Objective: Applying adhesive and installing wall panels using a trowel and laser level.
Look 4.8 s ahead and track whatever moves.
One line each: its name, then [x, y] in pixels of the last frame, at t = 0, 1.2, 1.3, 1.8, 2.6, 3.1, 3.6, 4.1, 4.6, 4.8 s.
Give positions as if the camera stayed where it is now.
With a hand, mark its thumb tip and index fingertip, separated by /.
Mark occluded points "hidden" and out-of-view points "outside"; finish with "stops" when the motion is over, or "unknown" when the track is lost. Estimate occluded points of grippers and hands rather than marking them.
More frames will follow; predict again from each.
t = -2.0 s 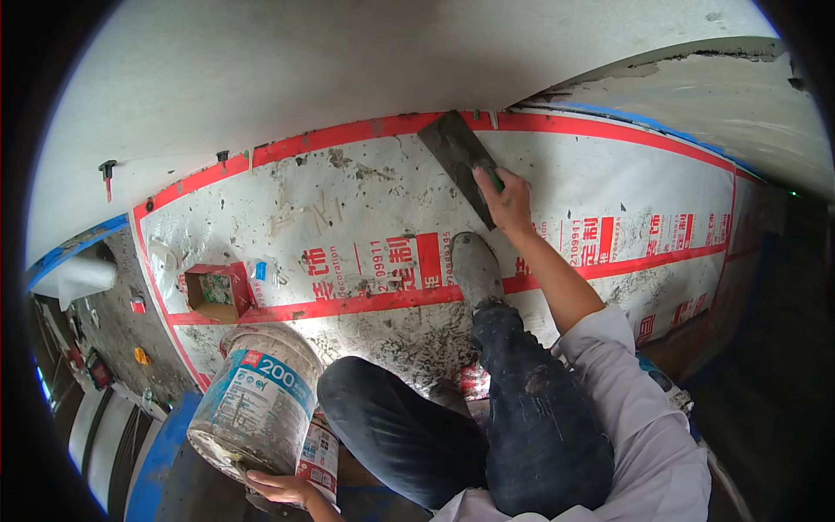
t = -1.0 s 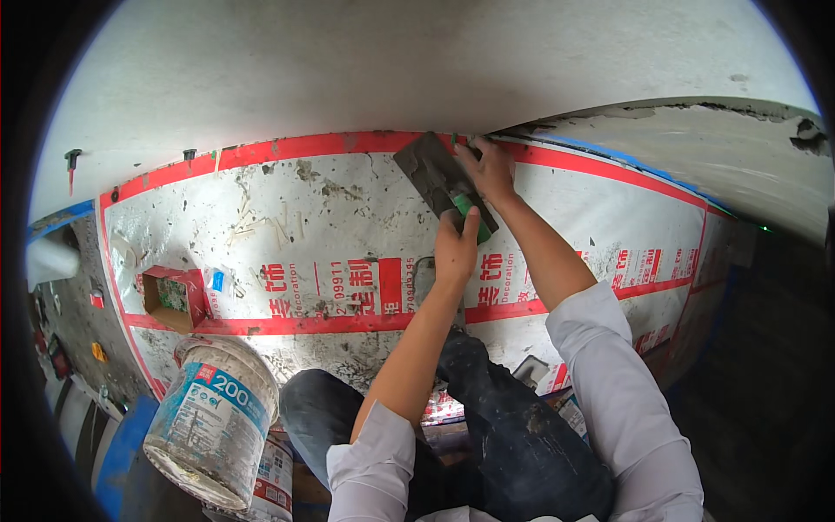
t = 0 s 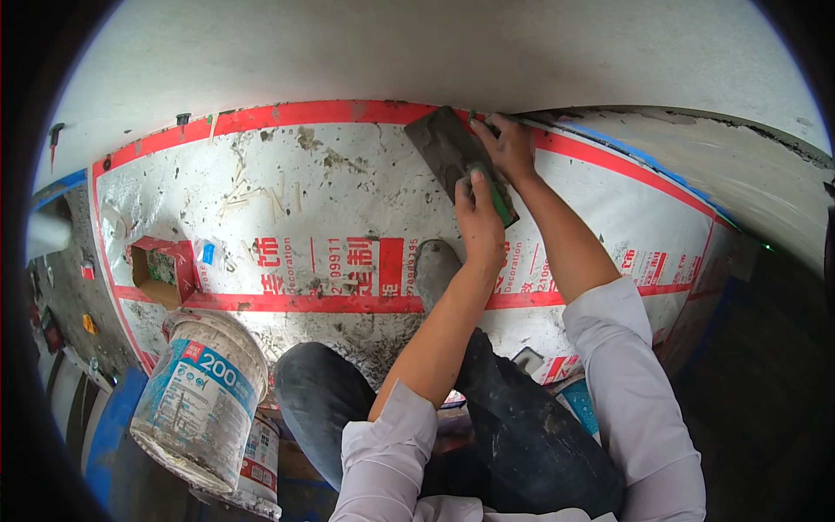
steel trowel with green handle: [461, 167] [450, 168] [449, 168] [446, 167] [453, 170] [433, 195] [395, 166] [389, 157] [398, 156] [405, 159]
left hand: [475, 172]/[489, 178] [466, 176]/[477, 184] [468, 178]/[476, 189] [468, 177]/[473, 189] [470, 183]/[473, 188] [440, 209]/[450, 218] [397, 173]/[378, 167] [397, 145]/[376, 150] [402, 164]/[383, 161] [407, 168]/[391, 162]

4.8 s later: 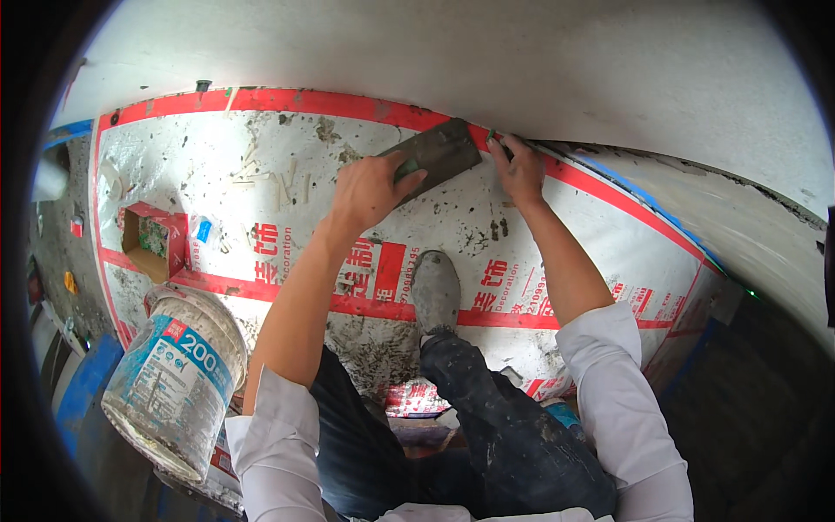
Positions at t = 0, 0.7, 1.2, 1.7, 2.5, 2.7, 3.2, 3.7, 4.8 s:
steel trowel with green handle: [420, 164] [411, 159] [406, 154] [414, 162] [411, 155] [411, 155] [415, 150] [414, 156] [421, 159]
left hand: [422, 173]/[405, 165] [415, 166]/[399, 150] [412, 159]/[401, 144] [420, 164]/[406, 151] [422, 164]/[405, 148] [425, 162]/[406, 148] [434, 152]/[404, 145] [426, 163]/[404, 148] [430, 169]/[406, 168]

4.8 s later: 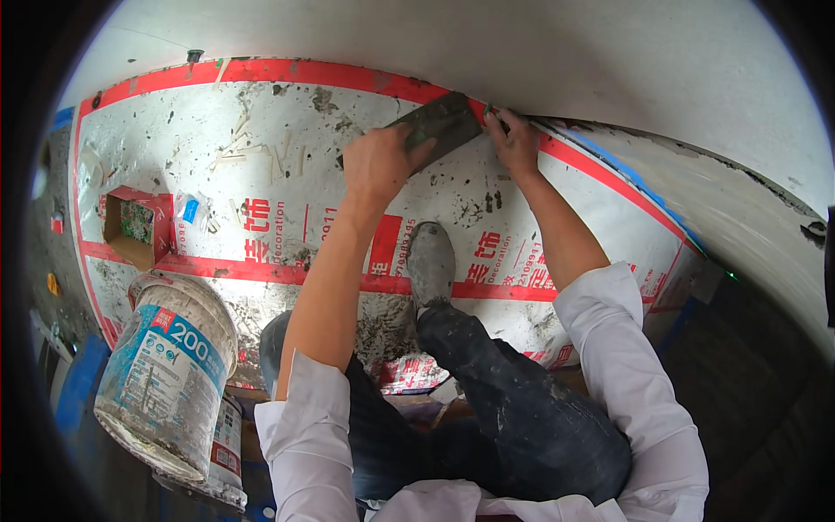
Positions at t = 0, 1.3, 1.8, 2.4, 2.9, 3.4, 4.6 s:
steel trowel with green handle: [421, 136] [426, 138] [431, 134] [430, 142] [417, 142] [416, 158] [432, 152]
small mortar-covered wedge spacer: [501, 123] [500, 127] [499, 127] [507, 140] [501, 179] [494, 193] [496, 213]
left hand: [431, 145]/[405, 144] [444, 150]/[410, 150] [454, 137]/[420, 131] [449, 163]/[417, 164] [425, 161]/[398, 160] [432, 164]/[411, 178] [451, 158]/[443, 177]
right hand: [487, 118]/[497, 123] [486, 118]/[495, 125] [488, 117]/[495, 124] [496, 129]/[502, 135] [492, 167]/[493, 178] [486, 181]/[489, 194] [485, 207]/[485, 220]

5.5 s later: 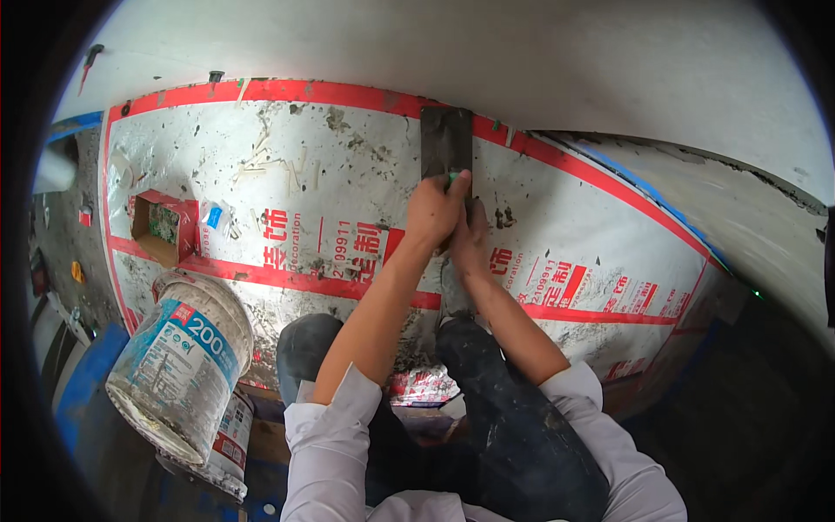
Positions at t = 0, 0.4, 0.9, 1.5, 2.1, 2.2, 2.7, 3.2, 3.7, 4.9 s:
steel trowel with green handle: [446, 163] [445, 161] [460, 167] [456, 160] [454, 165] [456, 160] [454, 157] [457, 168] [458, 168] [464, 159]
small mortar-covered wedge spacer: hidden hidden hidden hidden hidden hidden hidden [523, 156] [512, 142] [512, 141]
left hand: [469, 173]/[457, 195] [464, 176]/[451, 197] [487, 179]/[476, 200] [485, 177]/[471, 199] [485, 180]/[470, 202] [481, 173]/[467, 197] [479, 180]/[462, 199] [474, 177]/[478, 199] [473, 166]/[487, 191] [488, 145]/[501, 167]
right hand: [462, 203]/[460, 208] [429, 210]/[450, 195] [465, 208]/[479, 195] [458, 207]/[472, 192] [458, 205]/[468, 195] [459, 204]/[468, 194] [449, 207]/[465, 189] [505, 148]/[514, 155] [497, 136]/[508, 138] [495, 133]/[508, 139]

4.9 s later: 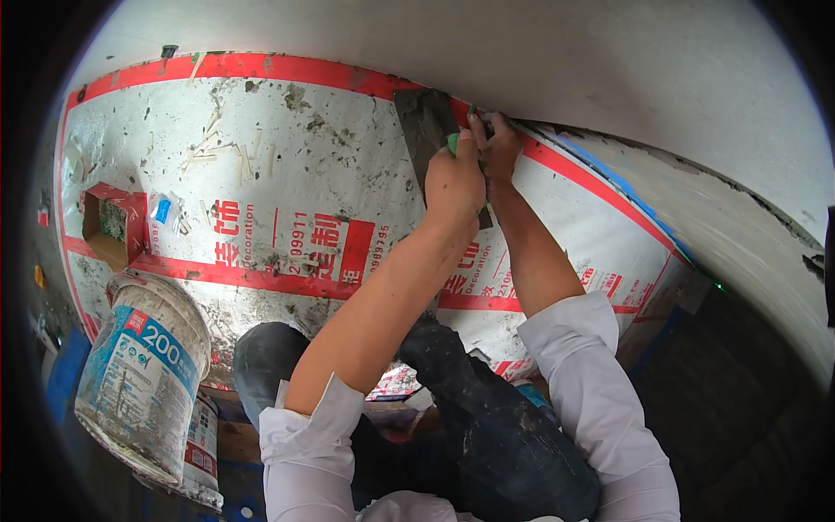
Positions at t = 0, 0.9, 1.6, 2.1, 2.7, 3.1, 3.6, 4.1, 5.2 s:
steel trowel with green handle: [437, 144] [435, 138] [435, 140] [437, 142] [418, 148] [419, 147] [425, 147] [436, 151] [434, 143]
left hand: [465, 130]/[476, 154] [474, 121]/[487, 153] [473, 119]/[487, 147] [470, 123]/[485, 150] [439, 158]/[436, 178] [443, 160]/[433, 178] [453, 162]/[444, 182] [469, 161]/[461, 180] [469, 146]/[469, 174]

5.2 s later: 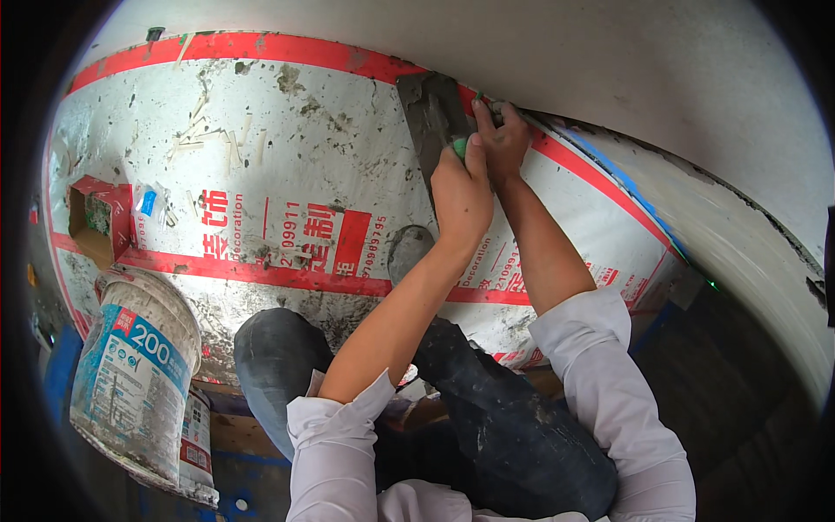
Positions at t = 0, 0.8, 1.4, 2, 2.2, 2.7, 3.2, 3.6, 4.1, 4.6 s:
steel trowel with green handle: [438, 132] [442, 126] [434, 122] [442, 137] [439, 136] [415, 127] [432, 136] stops
small mortar-covered wedge spacer: [496, 115] [498, 115] [492, 110] [508, 159] hidden hidden hidden hidden hidden hidden
left hand: [475, 136]/[473, 165] [482, 119]/[489, 151] [481, 122]/[488, 151] [469, 152]/[465, 166] [469, 152]/[463, 166] [428, 150]/[415, 166] [456, 158]/[445, 175] [442, 174]/[420, 184] [127, 475]/[117, 467] [124, 459]/[102, 434]
right hand: [474, 102]/[489, 116] [474, 101]/[490, 116] [474, 99]/[488, 112] [491, 147]/[496, 159] [482, 159]/[482, 166] [435, 164]/[434, 168] [464, 180]/[460, 177] [477, 201]/[478, 197] [573, 280]/[587, 259] [621, 327]/[606, 308]

